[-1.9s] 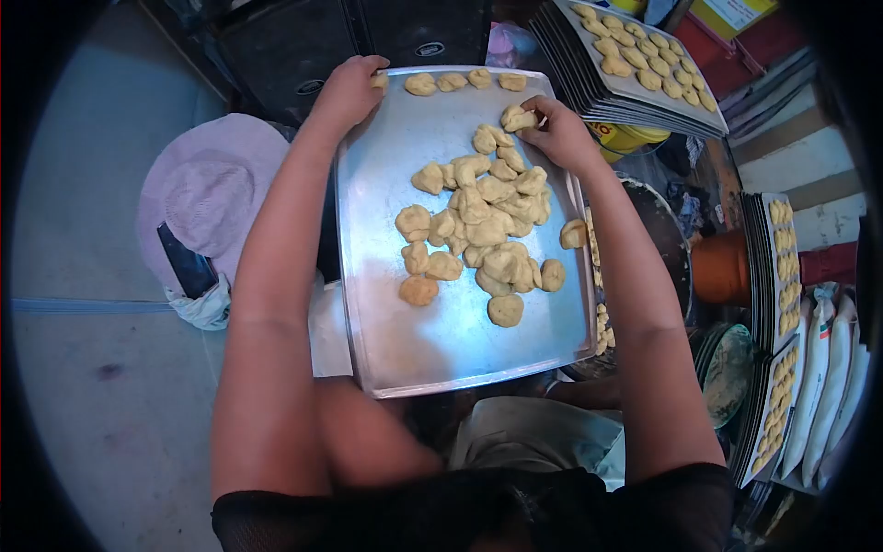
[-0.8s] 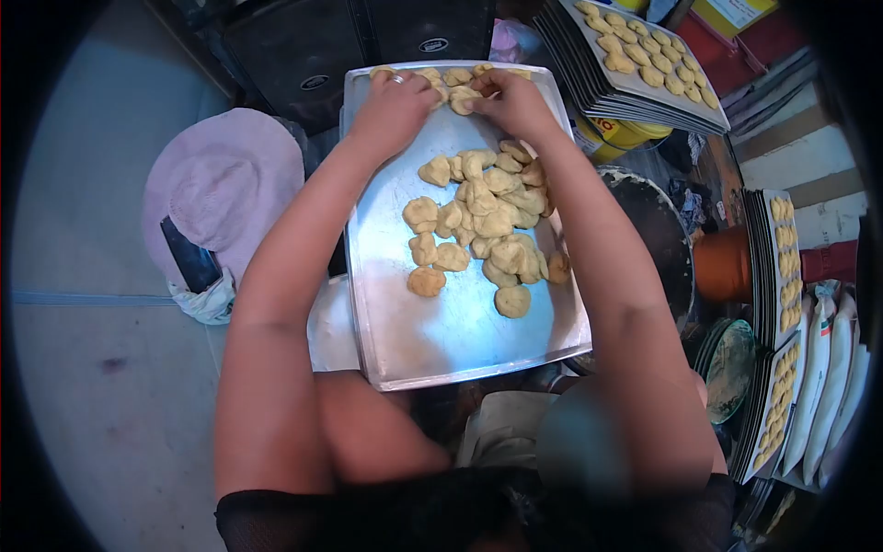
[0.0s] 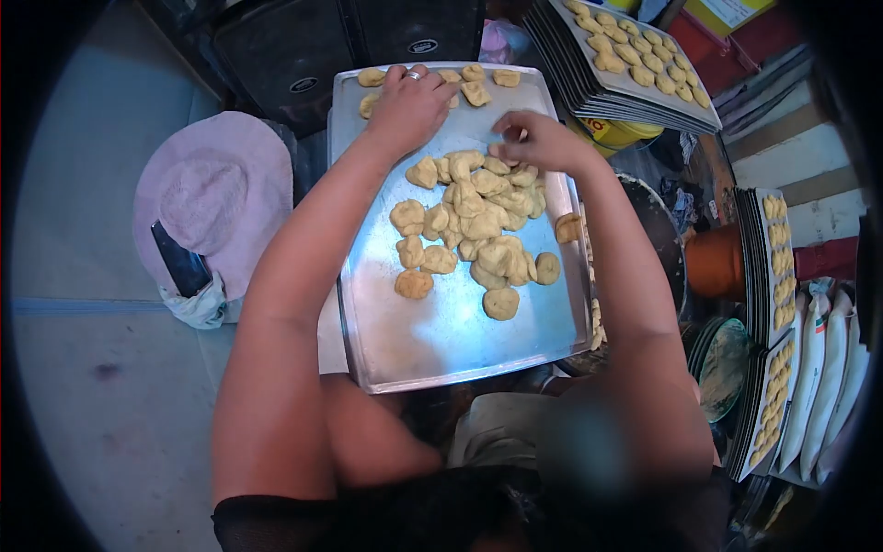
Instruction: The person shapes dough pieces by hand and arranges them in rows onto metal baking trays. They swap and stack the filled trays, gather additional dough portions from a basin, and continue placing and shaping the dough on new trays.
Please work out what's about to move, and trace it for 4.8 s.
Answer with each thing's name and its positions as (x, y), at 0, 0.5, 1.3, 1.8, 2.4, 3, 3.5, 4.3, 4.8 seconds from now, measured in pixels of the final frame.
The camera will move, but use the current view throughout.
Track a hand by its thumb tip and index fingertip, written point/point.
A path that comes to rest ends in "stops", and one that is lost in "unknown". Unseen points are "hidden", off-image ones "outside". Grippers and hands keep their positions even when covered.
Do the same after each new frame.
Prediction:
dough piece: (407, 215) (407, 215) (407, 215) (407, 215) (407, 215) (407, 215) (407, 215) (374, 156) (379, 152)
left hand: (443, 105)/(454, 89) (443, 99)/(447, 72) (374, 99)/(375, 79) (417, 182)/(433, 145) (417, 142)/(419, 123) (451, 138)/(464, 115) (468, 135)/(477, 115) (370, 163)/(372, 143) (394, 154)/(393, 131)
right hand: (498, 145)/(497, 128) (512, 104)/(509, 82) (435, 108)/(435, 84) (441, 185)/(435, 155) (461, 151)/(458, 132) (475, 148)/(479, 114) (512, 158)/(517, 147) (444, 145)/(446, 131) (459, 163)/(465, 145)

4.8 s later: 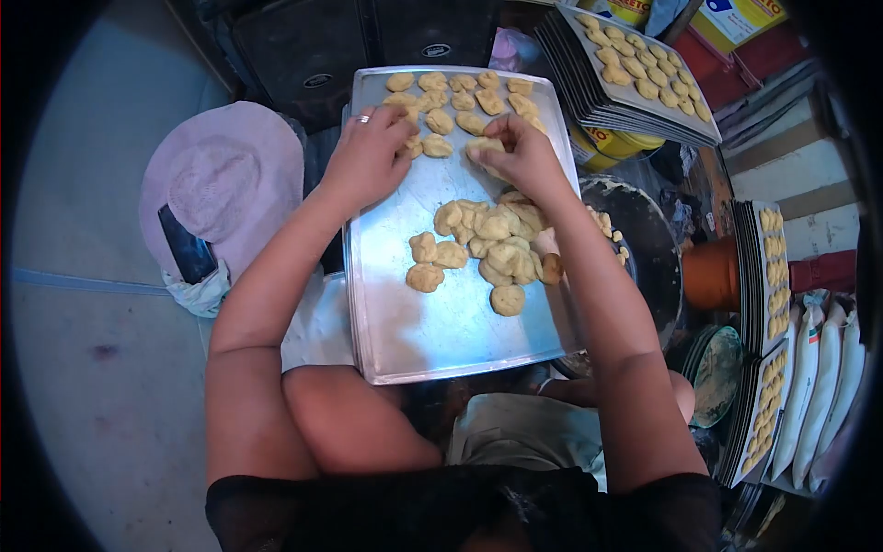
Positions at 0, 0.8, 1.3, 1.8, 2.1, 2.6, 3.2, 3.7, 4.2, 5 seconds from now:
dough piece: (422, 247) (422, 247) (422, 247) (422, 247) (422, 247) (422, 247) (422, 247) (422, 247) (422, 247) (411, 221)
left hand: (411, 151)/(411, 130) (495, 158)/(504, 145) (496, 173)/(495, 149) (397, 180)/(398, 156) (416, 189)/(420, 157) (477, 195)/(485, 171) (482, 185)/(492, 166) (398, 194)/(395, 162) (433, 164)/(445, 146) (401, 233)/(404, 213)
right hand: (472, 164)/(478, 147) (514, 175)/(524, 147) (545, 164)/(549, 141) (470, 189)/(476, 172) (460, 207)/(464, 175) (490, 201)/(495, 171) (544, 197)/(555, 177) (537, 152)/(540, 137) (490, 167)/(490, 153) (453, 227)/(454, 206)

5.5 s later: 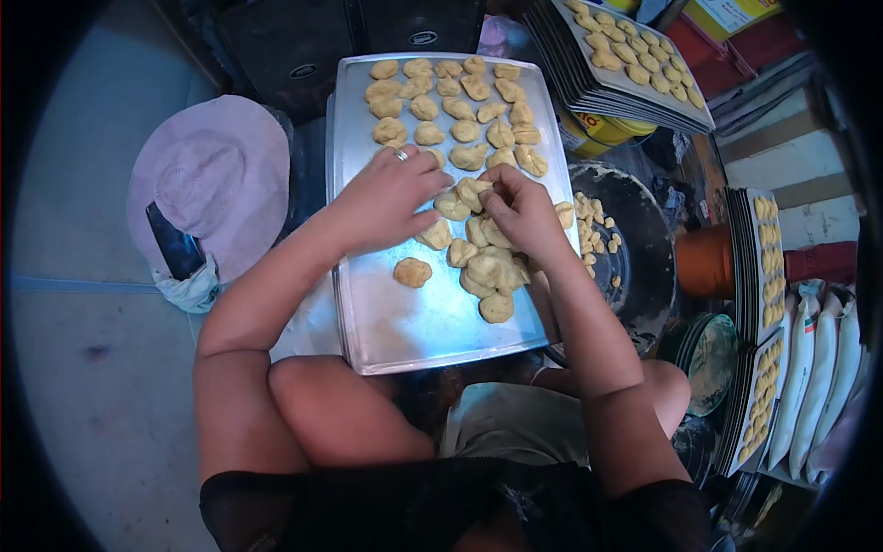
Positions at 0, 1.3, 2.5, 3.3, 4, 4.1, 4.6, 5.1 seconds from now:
darker dough piece: (413, 272) (413, 272) (413, 272) (413, 272) (413, 272) (413, 272) (406, 278) (400, 250)
oval dough piece: (540, 254) (540, 254) hidden (546, 257) (548, 220) stops
left hand: (432, 210)/(447, 187) (475, 224)/(487, 205) (429, 242)/(428, 225) (460, 247)/(460, 227) (390, 241)/(393, 219) (391, 237)/(394, 215) (392, 289)/(392, 269) (440, 283)/(445, 263)
right hand: (481, 195)/(481, 186) (547, 206)/(560, 190) (462, 244)/(464, 217) (541, 274)/(542, 249) (478, 234)/(466, 212) (464, 239)/(451, 214) (439, 284)/(440, 255) (486, 265)/(500, 238)

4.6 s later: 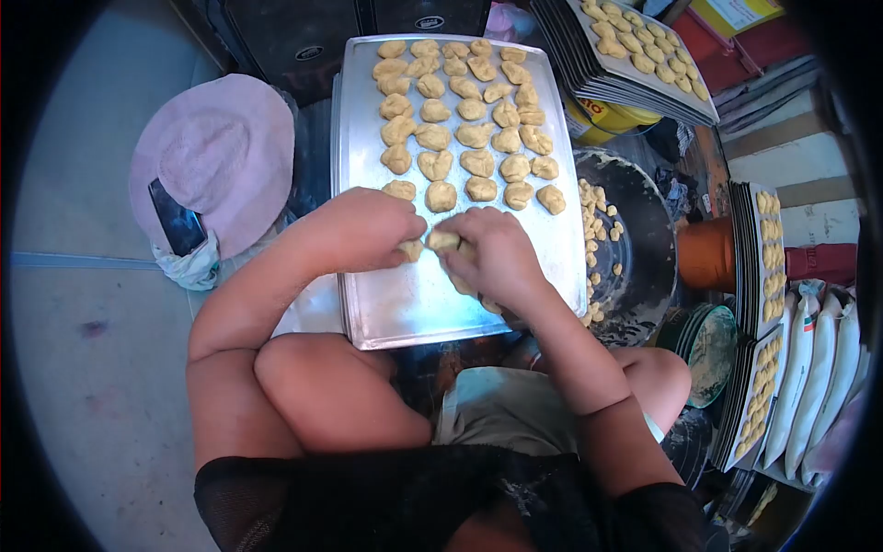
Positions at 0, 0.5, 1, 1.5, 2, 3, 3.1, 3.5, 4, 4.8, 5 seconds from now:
round dough piece: (500, 296) (500, 296) (500, 296) (500, 296) (500, 296) (502, 308) (488, 302) (437, 279) (441, 275) hidden hidden
darker dough piece: (410, 250) (404, 223) (399, 195) stops
left hand: (395, 261)/(396, 240) (444, 255)/(449, 235) (485, 246)/(489, 226) (497, 268)/(508, 247) (478, 278)/(493, 263) (384, 282)/(391, 264) (387, 281)/(393, 265) (404, 290)/(404, 266) (413, 290)/(427, 279) (469, 328)/(473, 296) (477, 328)/(490, 297)
right hand: (443, 256)/(445, 227) (490, 239)/(504, 212) (554, 239)/(554, 217) (532, 254)/(539, 235) (568, 235)/(569, 224) (499, 319)/(510, 290) (482, 318)/(492, 290) (474, 296)/(480, 272) (547, 251)/(556, 231) (554, 191)/(577, 164) (537, 197)/(556, 168)

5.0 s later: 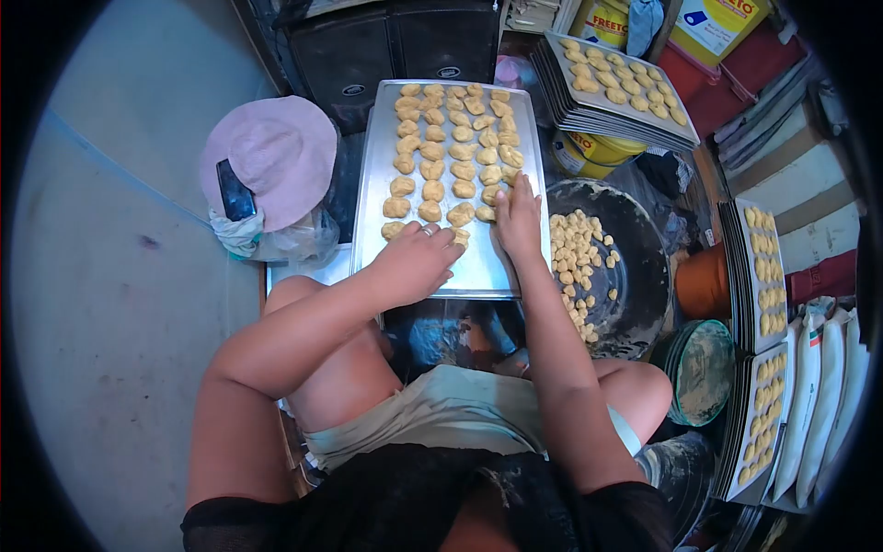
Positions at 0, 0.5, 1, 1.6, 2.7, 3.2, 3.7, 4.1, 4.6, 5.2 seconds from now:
round dough piece: hidden hidden (423, 238) (443, 229) hidden hidden hidden hidden hidden hidden
handful of dough pieces: hidden hidden hidden (567, 303) (575, 244) (424, 277) (405, 240) (470, 276) (479, 281) (417, 268)
left hand: (445, 276)/(457, 253) (441, 275)/(457, 250) (421, 242)/(425, 227) (445, 269)/(452, 252) (443, 255)/(454, 236) (407, 239)/(421, 237) (425, 235)/(423, 223) (471, 287)/(480, 260) (464, 283)/(483, 264) (416, 281)/(424, 257)
right hand: (504, 192)/(522, 173) (465, 221)/(467, 200) (460, 245)/(459, 226) (570, 290)/(592, 292) (581, 263)/(581, 230) (437, 281)/(443, 268) (483, 260)/(488, 238) (513, 252)/(515, 237) (507, 251)/(510, 237) (438, 275)/(439, 260)

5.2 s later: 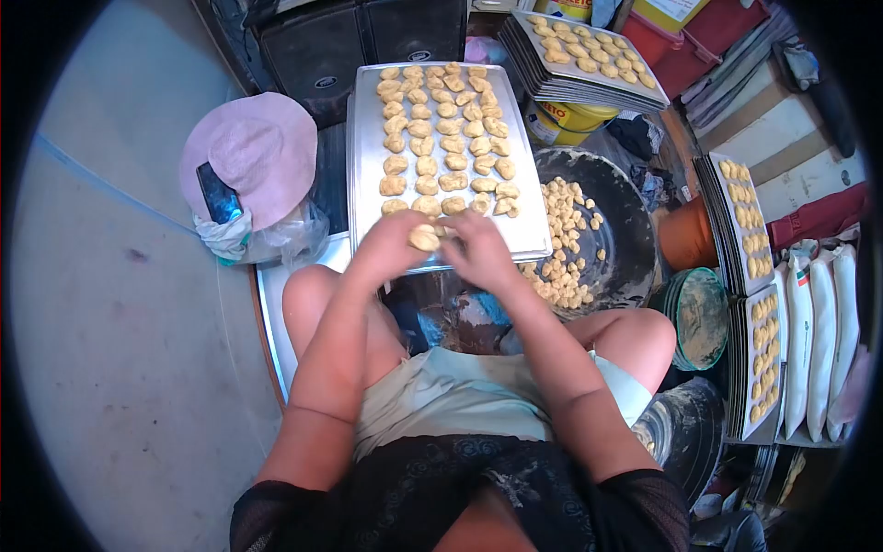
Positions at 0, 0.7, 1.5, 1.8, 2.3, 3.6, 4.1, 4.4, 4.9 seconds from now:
handful of dough pieces: (425, 237) (400, 225) (400, 250) (403, 241) (445, 214) hidden hidden hidden hidden
left hand: (423, 252)/(428, 228) (401, 197)/(416, 209) (413, 222)/(410, 239) (408, 210)/(405, 214) (444, 218)/(444, 200) (458, 234)/(464, 218) (462, 230)/(463, 212) (438, 207)/(419, 182) (460, 239)/(457, 227)
right hand: (445, 243)/(444, 228) (424, 219)/(420, 203) (461, 232)/(457, 220) (442, 242)/(439, 217) (485, 237)/(489, 222) (509, 170)/(510, 153) (494, 109)/(498, 98) (445, 208)/(427, 179) (490, 240)/(483, 219)

